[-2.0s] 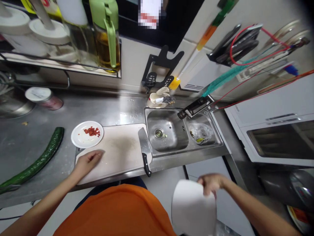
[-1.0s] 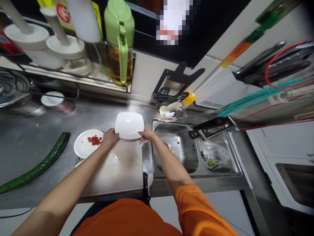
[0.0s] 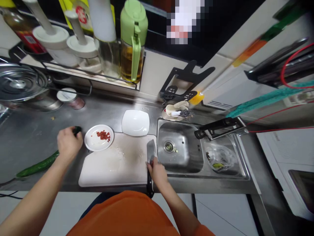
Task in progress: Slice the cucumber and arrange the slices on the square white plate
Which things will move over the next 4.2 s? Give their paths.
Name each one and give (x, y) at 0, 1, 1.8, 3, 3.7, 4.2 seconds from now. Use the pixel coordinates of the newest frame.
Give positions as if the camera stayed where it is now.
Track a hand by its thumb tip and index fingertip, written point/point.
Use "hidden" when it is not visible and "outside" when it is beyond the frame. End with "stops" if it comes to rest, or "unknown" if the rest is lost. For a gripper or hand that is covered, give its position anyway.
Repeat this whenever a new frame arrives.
long green cucumber: (53, 159) (109, 168) (103, 170) (100, 172) stops
black-handled kitchen knife: (151, 165) (145, 163) (141, 160) (142, 169) (143, 168) (140, 166)
left hand: (83, 132)/(76, 128) (127, 167)/(130, 157) (133, 164)/(136, 157) stops
right hand: (148, 163)/(152, 161) (151, 176)/(149, 169) (148, 170)/(144, 166) (152, 184)/(145, 176) (152, 180)/(146, 177) (148, 176)/(143, 173)

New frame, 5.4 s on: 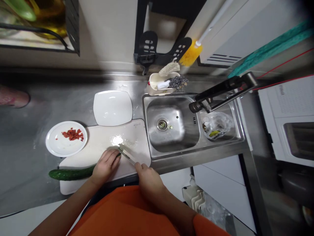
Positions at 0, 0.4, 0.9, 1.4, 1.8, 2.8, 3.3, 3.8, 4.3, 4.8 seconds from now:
black-handled kitchen knife: (133, 162) (131, 160) (125, 153) (132, 157) (132, 161) (124, 153) (132, 157) (133, 162) (132, 161) (126, 154)
right hand: (144, 175)/(138, 171) (142, 170)/(136, 168) (133, 162)/(129, 160) (142, 169)/(136, 165) (143, 174)/(137, 171) (132, 162)/(128, 160) (142, 169)/(136, 165) (143, 175)/(137, 171) (143, 173)/(137, 171) (135, 165)/(131, 162)

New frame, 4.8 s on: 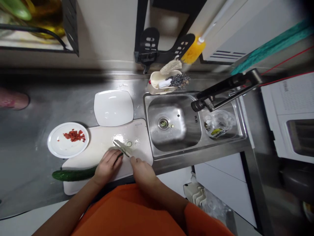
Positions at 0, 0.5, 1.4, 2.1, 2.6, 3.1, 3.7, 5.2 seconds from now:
black-handled kitchen knife: (128, 155) (131, 155) (132, 161) (126, 154) (133, 156) (133, 163) (130, 159) (133, 163)
right hand: (137, 165)/(133, 162) (140, 165)/(135, 161) (143, 171)/(137, 170) (133, 162)/(130, 159) (143, 168)/(138, 165) (143, 173)/(138, 172) (140, 169)/(135, 168) (143, 173)/(138, 172)

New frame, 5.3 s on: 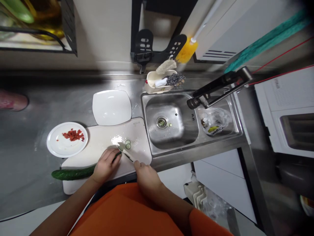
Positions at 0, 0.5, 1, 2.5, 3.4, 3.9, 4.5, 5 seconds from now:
black-handled kitchen knife: (132, 160) (125, 153) (130, 155) (128, 154) (130, 159) (125, 153) (131, 154) (131, 160)
right hand: (142, 169)/(137, 168) (134, 162)/(130, 160) (139, 165)/(135, 161) (137, 164)/(133, 161) (139, 168)/(135, 167) (132, 162)/(129, 159) (141, 163)/(136, 160) (141, 169)/(136, 168)

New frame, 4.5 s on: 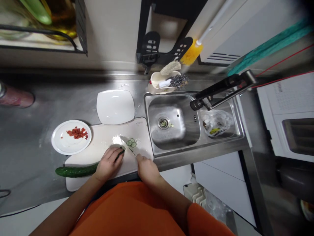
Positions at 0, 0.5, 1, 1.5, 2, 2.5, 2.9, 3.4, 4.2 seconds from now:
black-handled kitchen knife: (134, 153) (134, 159) (132, 158) (127, 152) (132, 153) (133, 160) (132, 159) (126, 152) (132, 154)
right hand: (143, 163)/(138, 160) (143, 168)/(138, 168) (141, 167)/(137, 166) (134, 160)/(131, 159) (140, 162)/(135, 159) (142, 168)/(137, 167) (140, 168)/(136, 167) (133, 161)/(130, 158) (142, 163)/(137, 159)

